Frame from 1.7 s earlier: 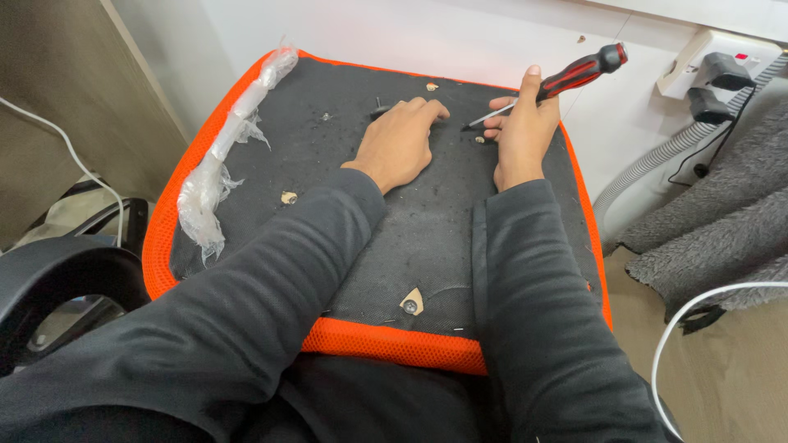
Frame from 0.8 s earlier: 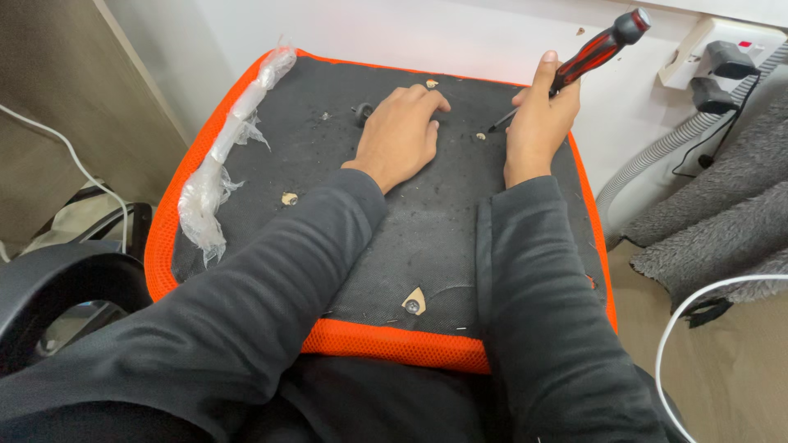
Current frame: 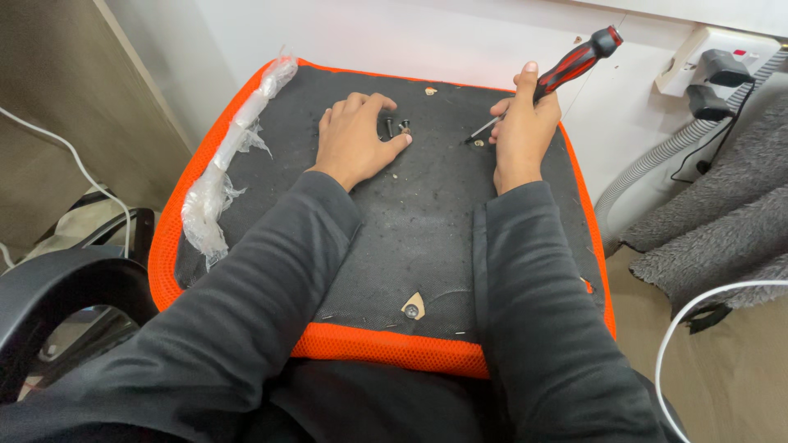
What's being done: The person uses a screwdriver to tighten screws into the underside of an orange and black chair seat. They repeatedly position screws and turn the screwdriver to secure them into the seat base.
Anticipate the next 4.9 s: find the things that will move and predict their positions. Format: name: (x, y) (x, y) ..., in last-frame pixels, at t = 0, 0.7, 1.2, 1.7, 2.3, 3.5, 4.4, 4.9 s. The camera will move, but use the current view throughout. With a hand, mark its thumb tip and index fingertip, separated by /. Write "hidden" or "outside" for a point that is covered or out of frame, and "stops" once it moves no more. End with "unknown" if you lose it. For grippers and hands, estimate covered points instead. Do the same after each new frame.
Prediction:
red and black screwdriver: (550, 80) (558, 82) (572, 84) (574, 84) (577, 79) (581, 75) (568, 72) (547, 64)
black screw: (405, 124) hidden hidden hidden (488, 136) (489, 137) (488, 133) hidden
left hand: (406, 140)/(392, 108) (443, 133)/(433, 127) (487, 134)/(492, 133) (487, 135)/(488, 130) (486, 137)/(489, 129) (485, 143)/(490, 131) (489, 142)/(489, 132) (492, 131)/(490, 128)
right hand: (534, 64)/(512, 82) (544, 64)/(521, 84) (564, 64)/(543, 89) (569, 61)/(547, 84) (567, 60)/(545, 86) (571, 57)/(550, 76) (550, 60)/(552, 52) (526, 62)/(540, 49)

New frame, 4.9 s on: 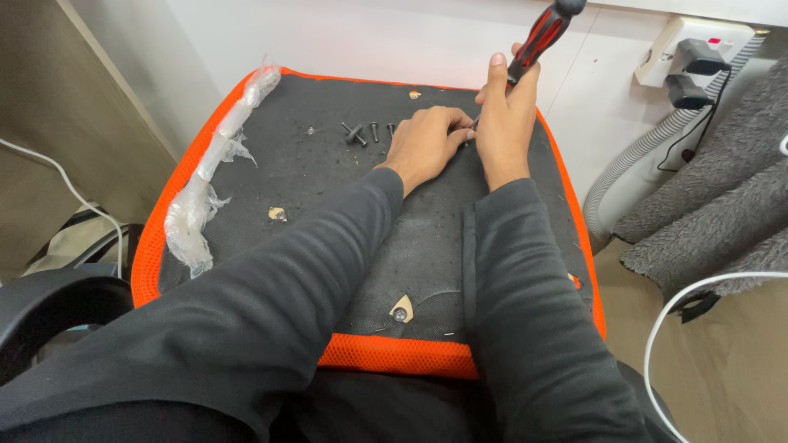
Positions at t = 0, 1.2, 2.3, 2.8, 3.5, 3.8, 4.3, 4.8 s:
red and black screwdriver: (521, 64) (504, 52) (487, 58) (497, 62) stops
left hand: (471, 132)/(470, 129) (473, 127)/(479, 120) (473, 123)/(481, 114) (473, 125)/(475, 120) (474, 125)/(479, 113) (472, 125)/(478, 115) (470, 124)/(472, 118) (469, 123)/(471, 119)
right hand: (500, 62)/(513, 49) (501, 62)/(502, 68) (470, 91)/(479, 86) (478, 93)/(483, 87) stops

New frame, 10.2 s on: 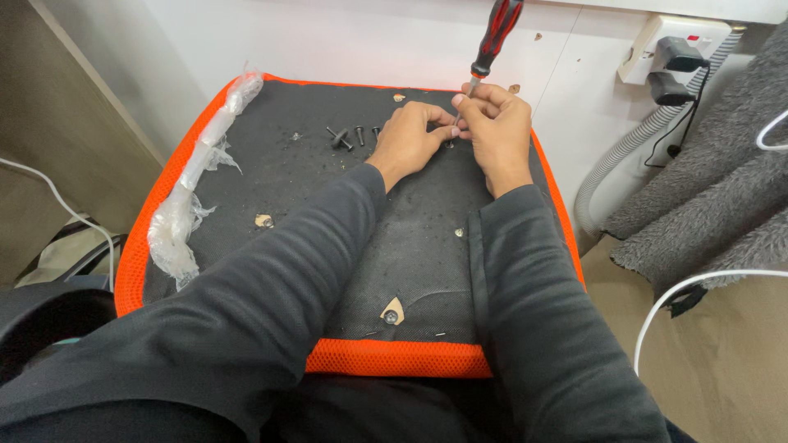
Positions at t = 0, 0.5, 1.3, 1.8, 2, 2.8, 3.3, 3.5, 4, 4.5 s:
red and black screwdriver: (481, 64) (479, 64) (482, 62) (472, 61) (473, 61) (489, 61) (494, 64) (498, 67) (491, 66) (488, 62)

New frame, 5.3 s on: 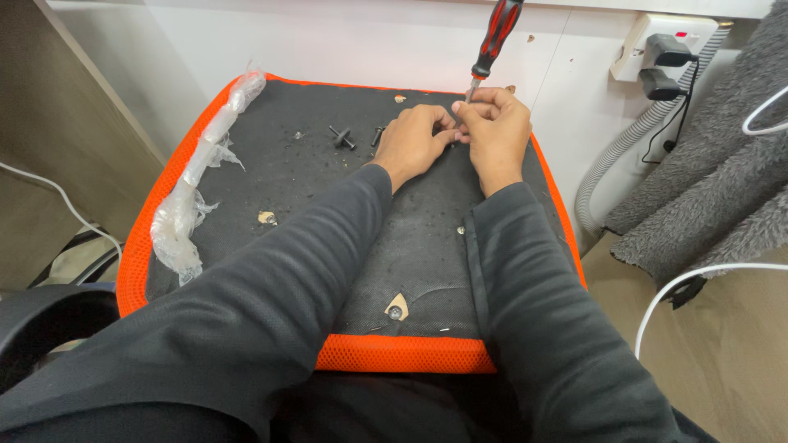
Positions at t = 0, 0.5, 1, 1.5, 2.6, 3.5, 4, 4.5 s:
red and black screwdriver: (483, 65) (479, 64) (478, 65) (480, 65) (479, 67) (474, 66) (465, 66) (464, 67)

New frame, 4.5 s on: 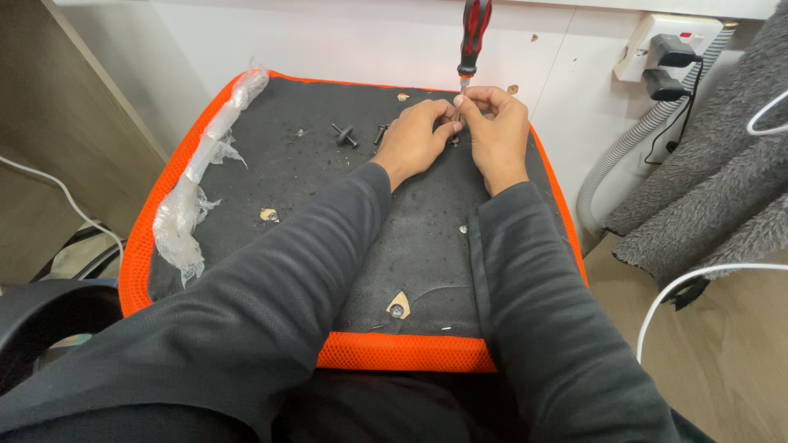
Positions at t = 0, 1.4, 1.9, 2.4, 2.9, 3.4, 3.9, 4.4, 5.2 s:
right hand: (457, 99)/(462, 94) (461, 103)/(463, 87) (458, 104)/(471, 87) (456, 100)/(466, 90) (459, 100)/(470, 81) (458, 102)/(476, 72) (464, 96)/(481, 66) (462, 98)/(482, 73) (463, 97)/(484, 76)

